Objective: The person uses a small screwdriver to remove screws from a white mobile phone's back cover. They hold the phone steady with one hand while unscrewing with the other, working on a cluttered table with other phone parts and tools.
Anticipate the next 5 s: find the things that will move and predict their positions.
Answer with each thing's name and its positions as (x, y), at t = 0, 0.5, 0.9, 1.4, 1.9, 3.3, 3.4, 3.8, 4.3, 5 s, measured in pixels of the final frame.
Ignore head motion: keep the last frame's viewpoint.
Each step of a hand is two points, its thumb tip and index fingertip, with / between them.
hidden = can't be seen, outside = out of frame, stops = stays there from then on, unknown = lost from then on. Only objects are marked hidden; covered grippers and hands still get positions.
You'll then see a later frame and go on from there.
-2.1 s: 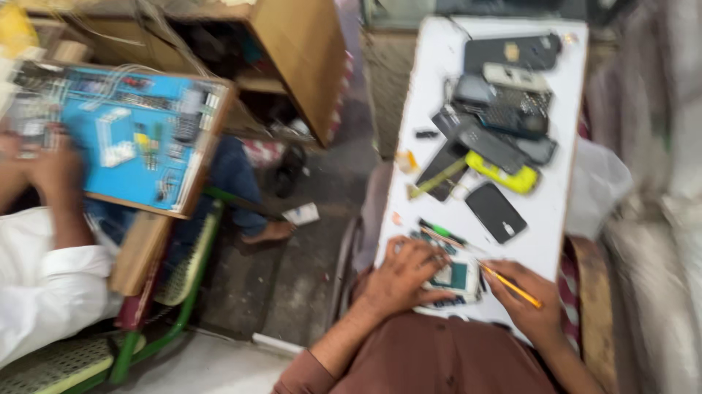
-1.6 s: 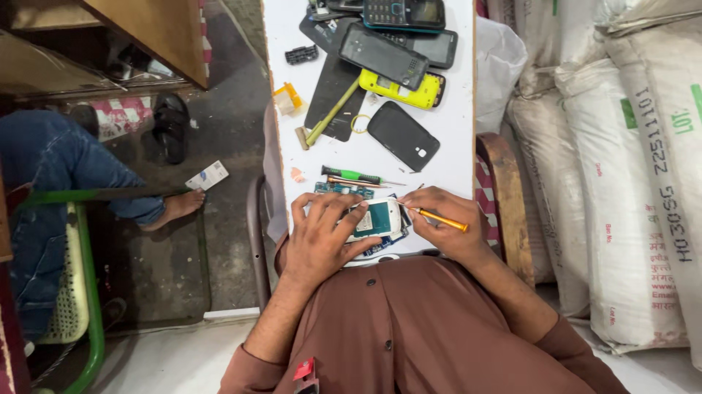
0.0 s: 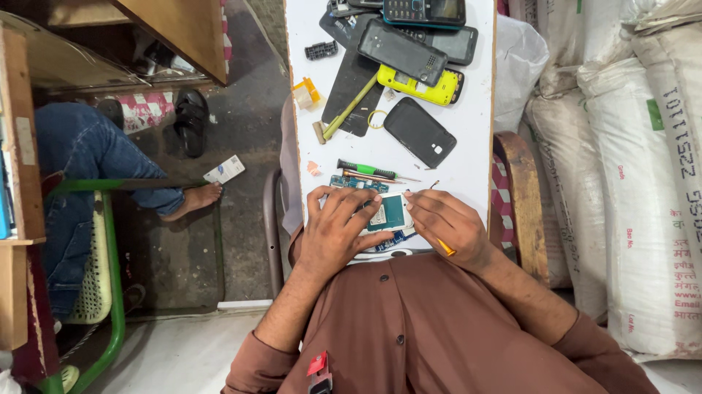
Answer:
orange precision screwdriver: (437, 236) (440, 222) (447, 210) (445, 208) (446, 196) (446, 183) (446, 183) (446, 183) (446, 183) (436, 182)
right hand: (411, 215)/(411, 205) (416, 211)/(415, 197) (419, 205)/(420, 198) (419, 204)/(417, 198) (420, 195)/(422, 188) (423, 189)/(438, 174) (424, 189)/(438, 174) (422, 189)/(437, 175) (423, 188)/(436, 180) (416, 191)/(419, 186)

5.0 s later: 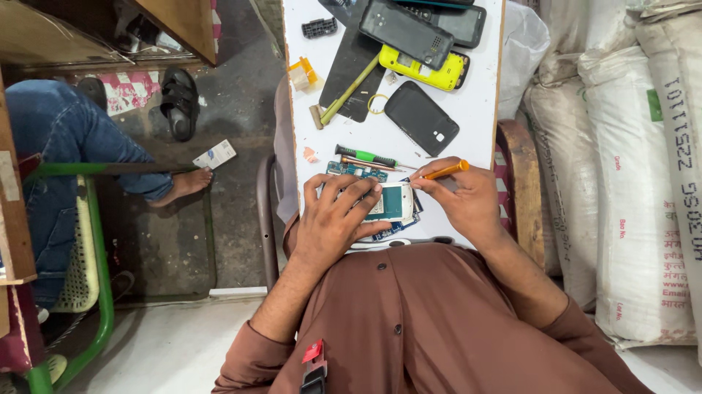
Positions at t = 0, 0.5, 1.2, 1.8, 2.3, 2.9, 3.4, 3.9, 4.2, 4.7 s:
orange precision screwdriver: (438, 173) (449, 181) (446, 181) (432, 189) (436, 186) (441, 184) (445, 187) (443, 166) (493, 181) (441, 194)
right hand: (417, 182)/(420, 177) (431, 183)/(434, 179) (445, 176)/(434, 177) (431, 195)/(435, 188) (422, 195)/(423, 189) (421, 188)/(421, 182) (421, 188)/(417, 184) (449, 171)/(439, 170) (491, 196)/(461, 174) (418, 188)/(422, 170)

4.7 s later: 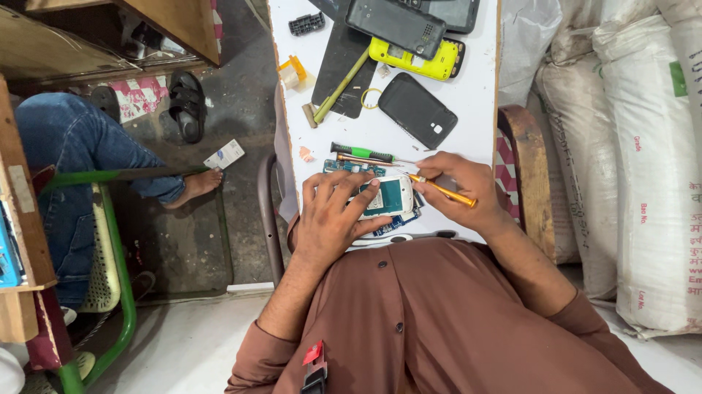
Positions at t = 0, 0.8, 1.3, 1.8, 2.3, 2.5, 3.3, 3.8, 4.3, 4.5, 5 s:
orange precision screwdriver: (441, 189) (437, 163) (427, 163) (423, 165) (424, 165) (423, 166) (430, 169) (434, 163) (425, 172) (425, 170) (430, 154)
right hand: (417, 184)/(420, 166) (425, 172)/(458, 135) (417, 176)/(442, 138) (414, 176)/(436, 141) (414, 175)/(434, 140) (414, 176)/(434, 142) (419, 177)/(448, 149) (424, 172)/(454, 140) (417, 179)/(441, 153) (416, 179)/(441, 151) (421, 168)/(446, 130)

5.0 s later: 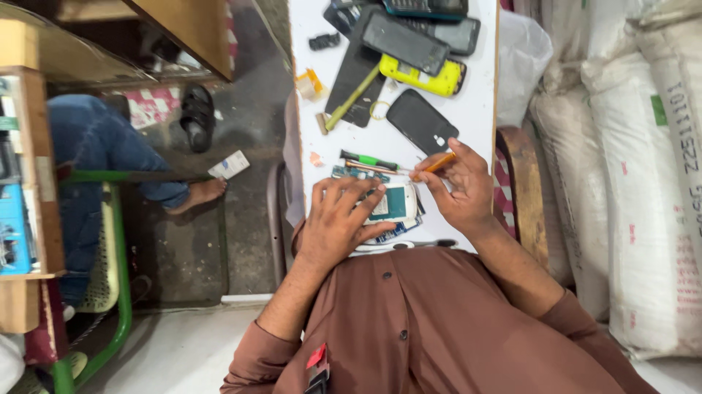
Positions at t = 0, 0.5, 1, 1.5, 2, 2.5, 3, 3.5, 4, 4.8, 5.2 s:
orange precision screwdriver: (434, 165) (435, 160) (433, 164) (428, 167) (443, 155) (455, 178) (442, 188) (442, 185) (431, 170) (443, 197) (439, 199)
left hand: (393, 227)/(380, 190) (392, 229)/(380, 191) (393, 233)/(380, 195) (390, 234)/(377, 196) (392, 232)/(380, 192) (406, 243)/(390, 208) stops
right hand: (425, 179)/(450, 143) (427, 170)/(450, 129) (425, 177)/(449, 134) (413, 181)/(443, 137) (430, 171)/(464, 124) (435, 192)/(473, 153) (426, 199)/(458, 163) (423, 196)/(460, 155) (411, 189)/(440, 138) (424, 203)/(461, 179) (424, 205)/(454, 184)

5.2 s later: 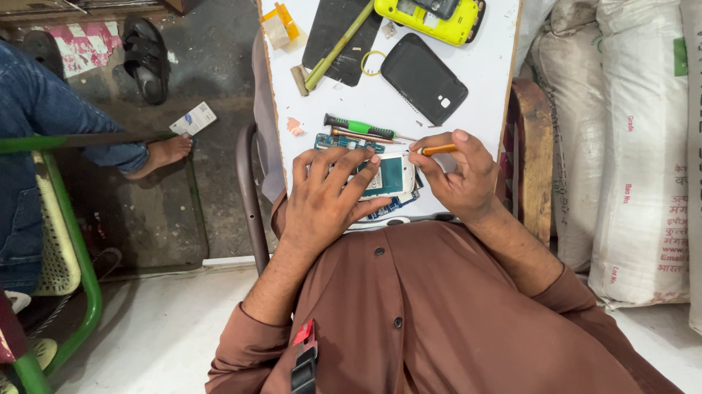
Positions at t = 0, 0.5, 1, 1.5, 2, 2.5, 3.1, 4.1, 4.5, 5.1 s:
orange precision screwdriver: (433, 150) (421, 160) (434, 143) (422, 150) (448, 134) (447, 136) (429, 132) (443, 121) (448, 146) (434, 159)
right hand: (414, 158)/(454, 130) (412, 166)/(431, 150) (422, 159)/(451, 123) (413, 159)/(432, 129) (439, 142)/(474, 103) (440, 145)/(472, 108) (411, 146)/(441, 95) (426, 132)/(463, 80) (434, 154)/(475, 123) (421, 166)/(458, 146)

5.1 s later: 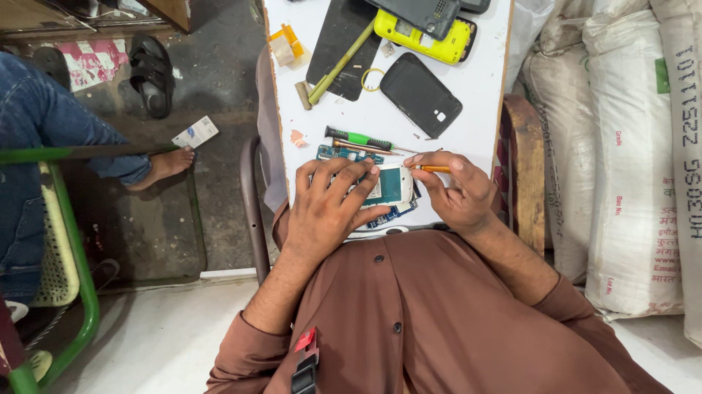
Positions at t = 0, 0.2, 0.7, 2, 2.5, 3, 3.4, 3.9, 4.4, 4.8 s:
orange precision screwdriver: (430, 169) (429, 169) (430, 170) (428, 169) (431, 167) (434, 166) (437, 158) (436, 154) (447, 162) (436, 170)
right hand: (417, 175)/(452, 155) (415, 174)/(450, 159) (420, 174)/(452, 160) (418, 173)/(450, 162) (424, 171)/(457, 151) (422, 170)/(458, 154) (424, 163)/(462, 137) (424, 161)/(460, 133) (435, 165)/(449, 150) (434, 180)/(438, 169)

